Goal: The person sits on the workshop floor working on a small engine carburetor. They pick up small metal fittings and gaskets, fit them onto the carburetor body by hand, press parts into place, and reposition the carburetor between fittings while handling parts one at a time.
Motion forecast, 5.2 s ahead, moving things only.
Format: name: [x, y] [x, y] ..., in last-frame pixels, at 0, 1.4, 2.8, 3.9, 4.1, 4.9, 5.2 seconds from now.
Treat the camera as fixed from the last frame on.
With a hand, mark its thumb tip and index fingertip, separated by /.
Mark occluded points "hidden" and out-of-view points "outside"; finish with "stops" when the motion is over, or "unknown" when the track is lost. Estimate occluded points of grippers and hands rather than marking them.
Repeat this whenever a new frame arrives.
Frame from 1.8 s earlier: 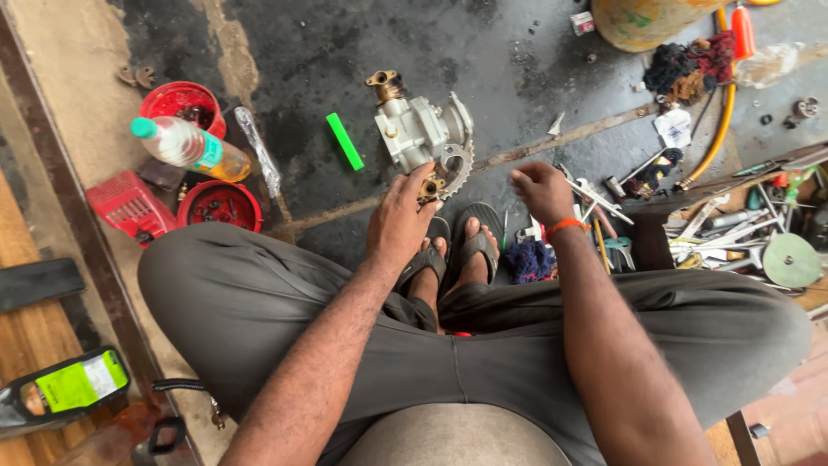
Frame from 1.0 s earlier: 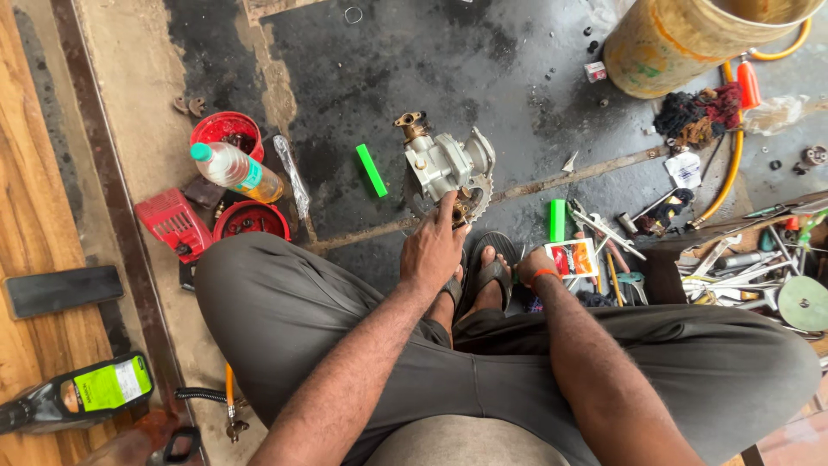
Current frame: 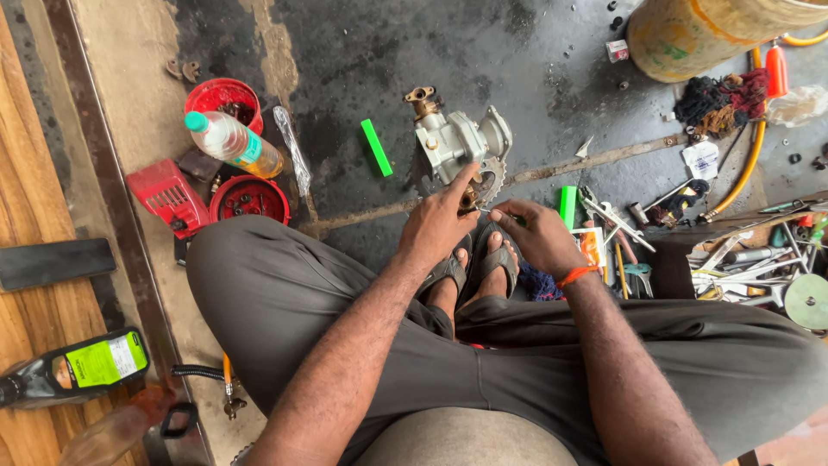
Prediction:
small green-handled screwdriver: [515, 217] [504, 214] hidden hidden hidden [489, 232] [496, 209]
left hand: [475, 216]/[471, 160] [473, 217]/[468, 166] [465, 217]/[459, 168] [466, 216]/[455, 171] stops
right hand: [493, 218]/[494, 215] [490, 216]/[487, 218] [487, 213]/[477, 220] [480, 213]/[474, 219] [482, 213]/[474, 219] [477, 212]/[468, 219] [481, 212]/[473, 211]

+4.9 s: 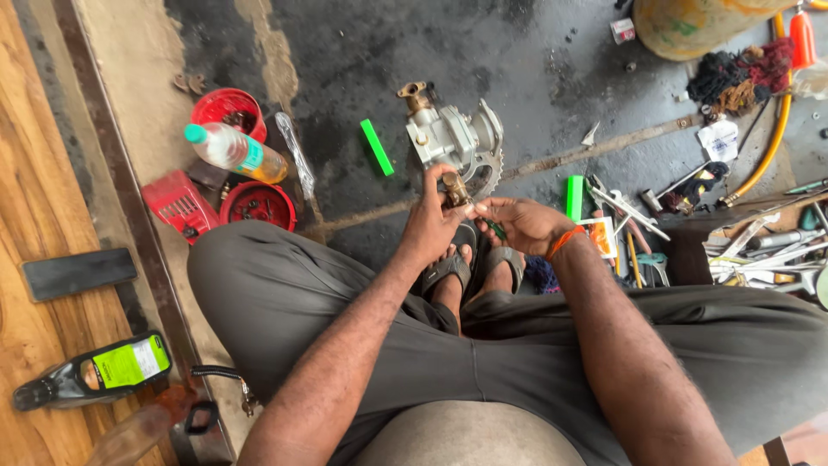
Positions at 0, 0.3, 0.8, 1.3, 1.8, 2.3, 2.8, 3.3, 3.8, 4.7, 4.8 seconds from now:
small green-handled screwdriver: [493, 227] [499, 203] [488, 204] [490, 197] [491, 191] [487, 215] stops
left hand: [466, 207]/[448, 168] [465, 207]/[449, 166] [460, 211]/[449, 166] [468, 211]/[465, 177] [468, 207]/[466, 189] [464, 211]/[469, 189] [462, 212]/[466, 193] stops
right hand: [480, 206]/[471, 214] [485, 207]/[477, 205] [471, 211]/[468, 200] [478, 205]/[469, 198] [493, 193]/[483, 198] [485, 209]/[476, 220] [478, 210]/[473, 218] [478, 207]/[473, 218] [481, 209]/[471, 215] [472, 208]/[467, 217] [473, 209]/[467, 216]

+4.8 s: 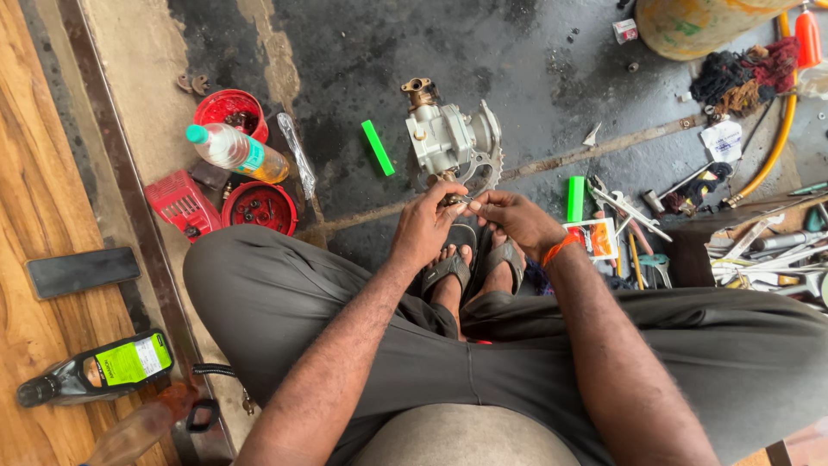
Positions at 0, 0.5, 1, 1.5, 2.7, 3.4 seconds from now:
small green-handled screwdriver: [485, 219] [485, 218] [482, 201] stops
left hand: [460, 209]/[462, 190] [461, 208]/[464, 190] [459, 203]/[462, 181] [459, 202]/[465, 190] [460, 204]/[463, 180] [457, 202]/[465, 174]
right hand: [473, 209]/[468, 216] [475, 209]/[470, 215] [464, 211]/[461, 203] [464, 208]/[463, 202] [466, 204]/[469, 189] [463, 204]/[472, 191]

